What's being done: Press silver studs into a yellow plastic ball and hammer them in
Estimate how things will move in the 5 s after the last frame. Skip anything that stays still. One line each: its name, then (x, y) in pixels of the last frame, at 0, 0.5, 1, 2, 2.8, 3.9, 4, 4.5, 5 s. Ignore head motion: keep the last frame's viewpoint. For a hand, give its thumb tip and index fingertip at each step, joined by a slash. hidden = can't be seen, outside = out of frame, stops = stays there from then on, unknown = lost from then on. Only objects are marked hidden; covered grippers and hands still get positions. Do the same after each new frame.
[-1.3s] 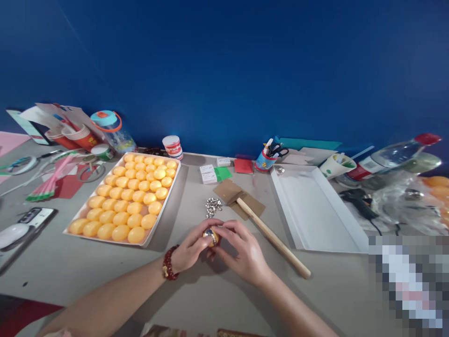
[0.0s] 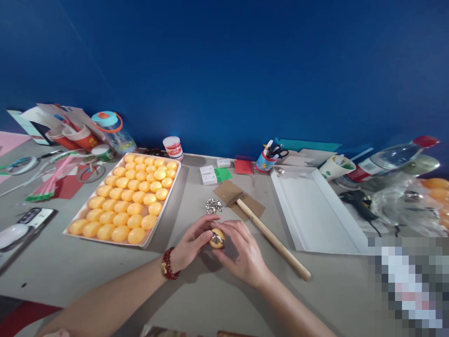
yellow plastic ball with silver studs: (217, 239) (217, 238) (217, 238) (223, 236) (246, 213) (238, 210) (240, 211) stops
left hand: (212, 232)/(219, 218) (215, 228)/(229, 223) (214, 227)/(225, 224) (225, 244)/(225, 223) (243, 215)/(256, 207) (237, 213)/(245, 199) (237, 215)/(246, 198) (244, 223)/(249, 200) (243, 222)/(249, 199)
right hand: (217, 247)/(214, 226) (216, 245)/(213, 225) (215, 245)/(213, 225) (229, 241)/(222, 223) (253, 190)/(236, 199) (241, 195)/(232, 210) (244, 193)/(233, 209) (246, 189)/(234, 203) (248, 189)/(235, 205)

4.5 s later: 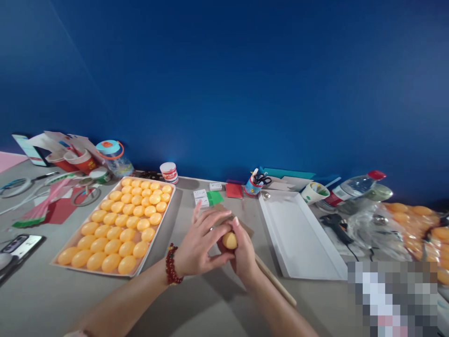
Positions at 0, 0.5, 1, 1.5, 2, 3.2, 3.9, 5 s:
yellow plastic ball with silver studs: (230, 240) (229, 241) (228, 243) (229, 246) (229, 252) (226, 242) (223, 243) (221, 241)
left hand: (230, 251)/(235, 229) (229, 250)/(234, 229) (227, 249)/(233, 231) (224, 250)/(234, 234) (229, 257)/(234, 243) (229, 254)/(234, 230) (230, 263)/(232, 233) (226, 251)/(230, 231)
right hand: (232, 218)/(223, 230) (234, 218)/(223, 232) (233, 221)/(218, 236) (233, 224)/(219, 243) (229, 227)/(218, 249) (238, 216)/(216, 237) (231, 224)/(212, 239) (216, 237)/(217, 248)

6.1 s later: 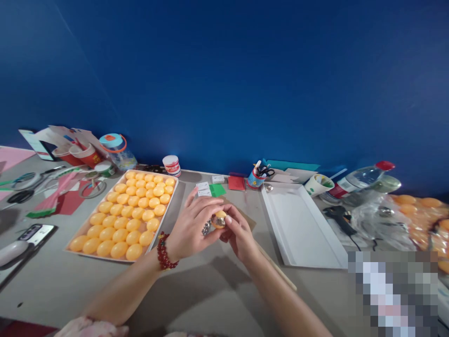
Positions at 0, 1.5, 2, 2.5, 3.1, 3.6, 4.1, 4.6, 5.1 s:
yellow plastic ball with silver studs: (219, 220) (218, 218) (220, 220) (221, 223) (224, 229) (223, 231) (220, 224) (220, 217) (210, 203)
left hand: (222, 225)/(227, 212) (222, 223)/(228, 208) (222, 223)/(230, 211) (224, 227)/(231, 217) (226, 234)/(236, 227) (225, 234)/(236, 226) (224, 236)/(231, 219) (224, 229)/(227, 210) (210, 211)/(216, 193)
right hand: (225, 216)/(221, 213) (221, 213)/(214, 214) (222, 213)/(214, 214) (220, 219)/(214, 221) (226, 227)/(215, 233) (223, 230)/(214, 236) (230, 217)/(215, 215) (227, 217)/(215, 214) (214, 230)/(209, 231)

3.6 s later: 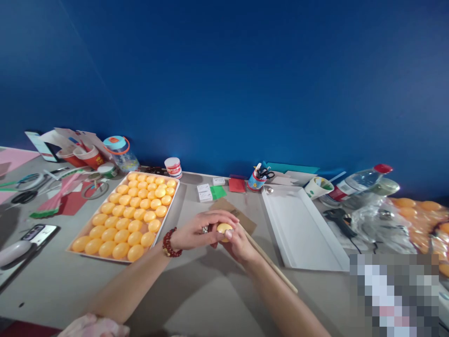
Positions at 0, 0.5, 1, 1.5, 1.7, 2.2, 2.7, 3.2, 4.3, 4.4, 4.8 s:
yellow plastic ball with silver studs: (224, 232) (221, 225) (221, 218) (211, 204) (212, 205) (215, 208) (216, 211) (218, 213) stops
left hand: (225, 235)/(237, 227) (225, 237)/(231, 220) (225, 230)/(228, 211) (211, 212)/(217, 195) (212, 213)/(218, 196) (214, 218)/(219, 200) (217, 220)/(220, 201) (220, 222)/(226, 203) stops
right hand: (224, 231)/(215, 237) (231, 218)/(216, 217) (228, 218)/(216, 215) (214, 232)/(210, 233) (215, 236)/(210, 235) (216, 233)/(214, 233) (226, 217)/(231, 217) (231, 221)/(230, 223) (227, 220)/(229, 223) stops

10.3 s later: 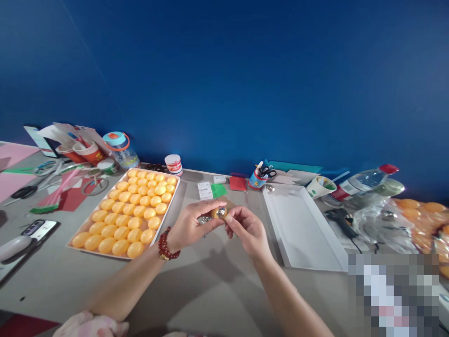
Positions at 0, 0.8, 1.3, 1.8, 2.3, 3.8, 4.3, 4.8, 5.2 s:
yellow plastic ball with silver studs: (220, 213) (220, 215) (221, 216) (221, 216) (222, 216) (212, 201) (214, 205) stops
wooden-handled hammer: (260, 251) (260, 251) (260, 251) (260, 251) (260, 251) (253, 221) (250, 225) (249, 224) (245, 227)
left hand: (222, 221)/(226, 203) (222, 222)/(227, 205) (224, 224)/(227, 207) (223, 225)/(228, 207) (226, 226)/(228, 207) (216, 208)/(217, 193) (219, 211)/(219, 196) stops
right hand: (229, 215)/(228, 220) (228, 217)/(229, 221) (229, 218)/(230, 223) (228, 219)/(230, 224) (228, 219)/(231, 225) (245, 216)/(243, 214) (240, 217)/(238, 213) (239, 218)/(238, 214) (238, 220)/(237, 218)

